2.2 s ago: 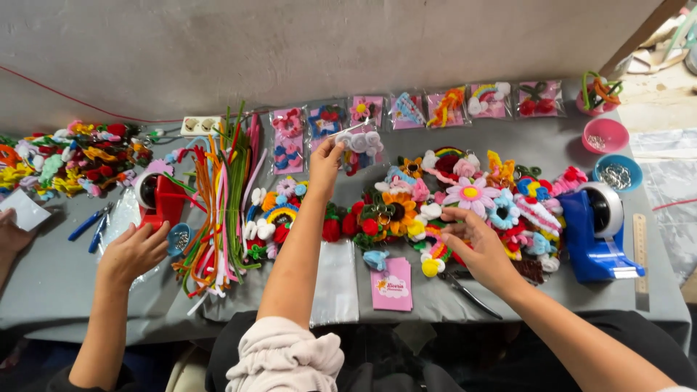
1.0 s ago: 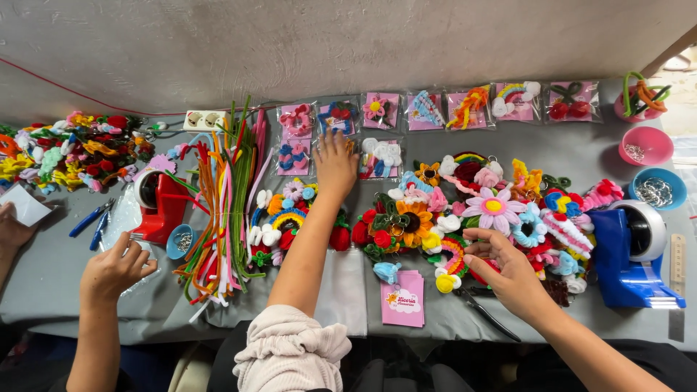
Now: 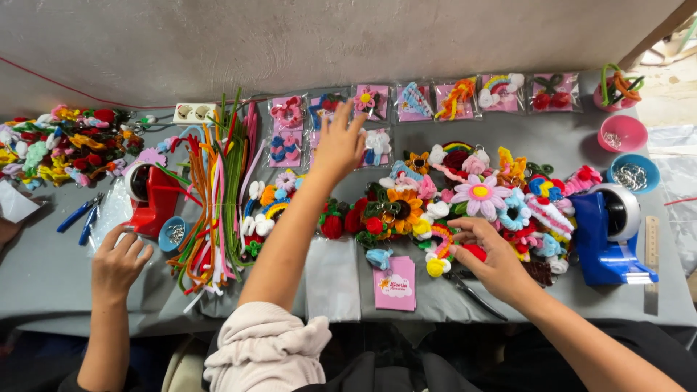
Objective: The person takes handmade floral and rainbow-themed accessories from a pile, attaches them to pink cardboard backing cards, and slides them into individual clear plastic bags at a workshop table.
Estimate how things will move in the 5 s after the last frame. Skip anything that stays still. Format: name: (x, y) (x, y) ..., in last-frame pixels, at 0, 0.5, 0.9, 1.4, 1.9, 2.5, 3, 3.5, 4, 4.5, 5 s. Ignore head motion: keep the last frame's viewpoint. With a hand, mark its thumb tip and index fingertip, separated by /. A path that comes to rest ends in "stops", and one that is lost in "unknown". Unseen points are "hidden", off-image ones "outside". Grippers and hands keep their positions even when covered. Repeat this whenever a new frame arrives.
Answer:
clear plastic bag: (332, 279) (332, 279) (332, 279) (332, 279) (332, 279) (325, 261) (369, 285) (412, 273) (421, 272) (435, 264) (429, 258)
pink backing card: (394, 283) (394, 283) (394, 283) (394, 283) (394, 283) (398, 286) (402, 229) (412, 252) (424, 246) (481, 202) (468, 219)
left hand: (363, 132)/(366, 114) (294, 223)/(296, 203) (300, 255)/(295, 253) (303, 270)/(290, 266) (298, 272)/(288, 267) (309, 270)/(311, 271) (373, 295)/(363, 274) (403, 316)/(404, 298) (409, 301)/(415, 296) (403, 304)/(410, 302) (401, 301)/(406, 300)
right hand: (450, 251)/(449, 225) (434, 251)/(434, 228) (429, 254)/(427, 239) (392, 281)/(408, 269) (392, 286)/(411, 273) (405, 271)/(414, 271) (429, 249)/(415, 241) (429, 260)/(432, 259) (440, 245)/(444, 253) (513, 220)/(527, 204) (498, 231)/(513, 220)

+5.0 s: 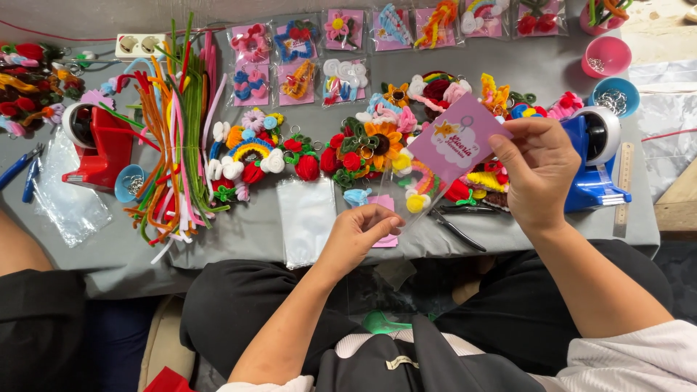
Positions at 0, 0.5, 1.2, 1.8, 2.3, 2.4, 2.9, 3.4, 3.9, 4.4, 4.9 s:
clear plastic bag: (419, 183) (415, 183) (410, 205) (406, 217) (402, 224) (400, 225) (389, 236) (384, 236) (271, 167) (225, 135) (221, 135)
pink backing card: (460, 139) (452, 144) (410, 199) (406, 212) (400, 221) (397, 222) (389, 234) (383, 237) (270, 177) (226, 152) (222, 151)
left hand: (394, 223)/(398, 223) (390, 221)/(395, 222) (393, 219)/(397, 214) (394, 216)/(397, 212) (392, 216)/(395, 212) (391, 217)/(394, 212) (388, 226)/(392, 217) (385, 223)/(386, 224) (265, 157)/(267, 158) (213, 132)/(218, 139) (215, 129)/(217, 140)
right hand: (495, 142)/(511, 129) (492, 143)/(505, 131) (437, 175)/(434, 170) (434, 199)/(432, 183) (428, 207)/(421, 200) (424, 210)/(417, 205) (415, 218)/(406, 210) (412, 219)/(403, 213) (422, 171)/(417, 164) (348, 140)/(349, 136) (338, 171)/(325, 149)

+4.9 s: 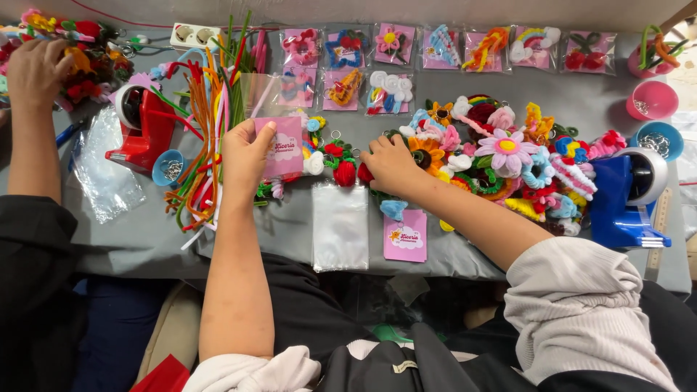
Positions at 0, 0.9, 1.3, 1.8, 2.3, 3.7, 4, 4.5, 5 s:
clear plastic bag: (278, 131) (283, 131) (288, 132) (293, 134) (294, 135) (388, 189) (375, 202) (314, 235) (331, 232)
pink backing card: (278, 146) (284, 145) (288, 147) (293, 147) (293, 148) (387, 198) (373, 209) (313, 238) (327, 235)
red pipe-cleaner strawberry with green leaves: (366, 173) (465, 70) (458, 98) (490, 102) (432, 134) (487, 180) (480, 186) (474, 186) (446, 215)
left hand: (275, 125)/(275, 135) (278, 126)/(282, 130) (287, 129)/(287, 141) (291, 130)/(289, 142) (292, 131)/(292, 142) (380, 182)/(383, 166) (368, 188)/(368, 167) (314, 208)/(307, 195) (445, 233)/(444, 197)
right hand: (375, 180)/(365, 157) (460, 71)/(457, 70) (448, 99)/(461, 104) (480, 102)/(493, 111) (424, 136)/(431, 142) (503, 161)/(463, 177) (494, 168)/(462, 182) (486, 161)/(459, 180) (454, 201)/(438, 212)

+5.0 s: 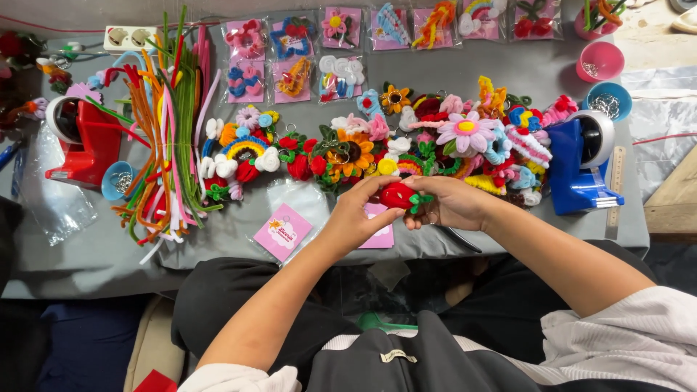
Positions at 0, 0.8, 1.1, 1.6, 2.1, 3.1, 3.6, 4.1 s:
red pipe-cleaner strawberry with green leaves: (400, 196) (392, 204) (381, 190) (391, 206) (384, 191) (392, 203) (387, 207) (392, 209)
left hand: (402, 213)/(398, 178) (399, 216)/(394, 190) (387, 205)/(382, 176) (403, 220)/(402, 191) (387, 195)/(383, 163) (390, 192)/(400, 178) (377, 189)/(393, 186) (385, 193)/(397, 186)
right hand: (409, 180)/(396, 194) (407, 200)/(408, 198) (426, 262)/(428, 263) (402, 201)/(401, 200) (431, 248)/(442, 246) (410, 204)/(402, 186) (421, 180)/(413, 174) (399, 200)/(400, 198)

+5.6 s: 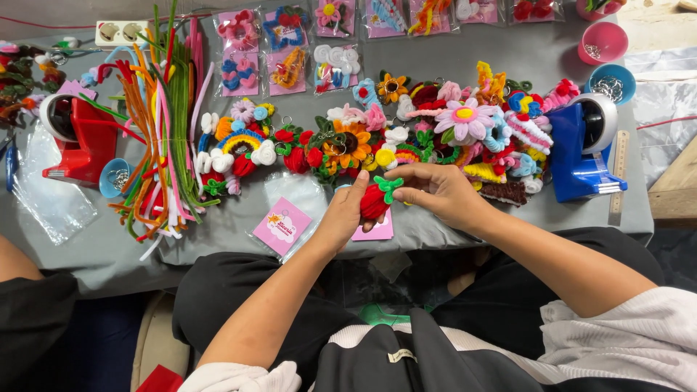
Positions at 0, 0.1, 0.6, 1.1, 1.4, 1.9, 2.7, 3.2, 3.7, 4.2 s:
clear plastic bag: (285, 222) (285, 222) (285, 222) (285, 222) (285, 222) (278, 223) (335, 197) (382, 200) (384, 204) (388, 214)
pink backing card: (282, 226) (282, 226) (282, 226) (282, 226) (282, 226) (277, 228) (334, 203) (380, 207) (382, 211) (388, 219)
red pipe-cleaner strawberry with green leaves: (376, 200) (375, 199) (373, 199) (379, 200) (378, 197) (389, 180) (425, 135) (431, 151) (419, 158) (411, 183)
left hand: (365, 169)/(381, 209) (364, 167)/(380, 208) (364, 169)/(378, 205) (370, 180)/(390, 180) (362, 178)/(376, 172) (280, 194)/(273, 185) (324, 160)/(339, 156) (386, 185)/(387, 181) stops
right hand: (397, 195)/(387, 178) (396, 190)/(391, 175) (404, 216)/(425, 221) (399, 204)/(393, 184) (404, 191)/(398, 185) (415, 168)/(411, 160) (456, 123)/(450, 116) (460, 137)/(453, 131) (450, 153)/(439, 147) (432, 168)/(421, 165)

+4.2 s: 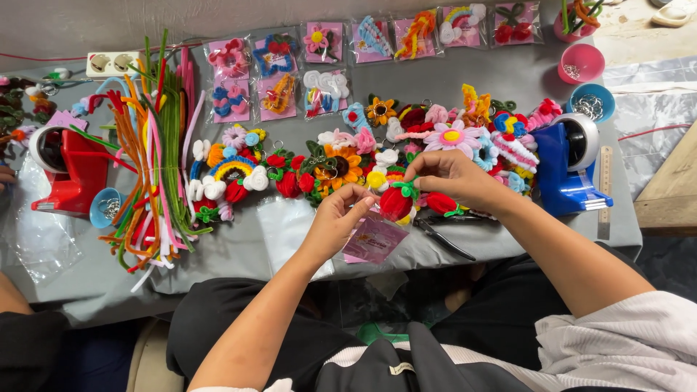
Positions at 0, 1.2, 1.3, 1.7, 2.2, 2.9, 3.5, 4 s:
clear plastic bag: (375, 233) (376, 241) (378, 242) (372, 235) (374, 237) (375, 237) (370, 173) (370, 176)
pink backing card: (375, 237) (377, 245) (378, 247) (371, 239) (374, 239) (375, 240) (366, 175) (363, 178)
red pipe-cleaner strawberry with green leaves: (397, 200) (398, 200) (398, 202) (396, 196) (395, 198) (397, 202) (407, 164) (405, 169)
left hand: (370, 200)/(372, 200) (364, 196)/(377, 201) (364, 195)/(379, 199) (363, 193)/(374, 190) (360, 187)/(376, 185) (362, 188)/(377, 187) (354, 191)/(355, 181) (351, 186)/(353, 175)
right hand: (417, 185)/(406, 182) (417, 180)/(402, 179) (415, 180)/(401, 181) (416, 177)/(402, 177) (397, 196)/(397, 181) (395, 204)/(393, 196) (426, 140)/(419, 148) (427, 160)/(418, 156)

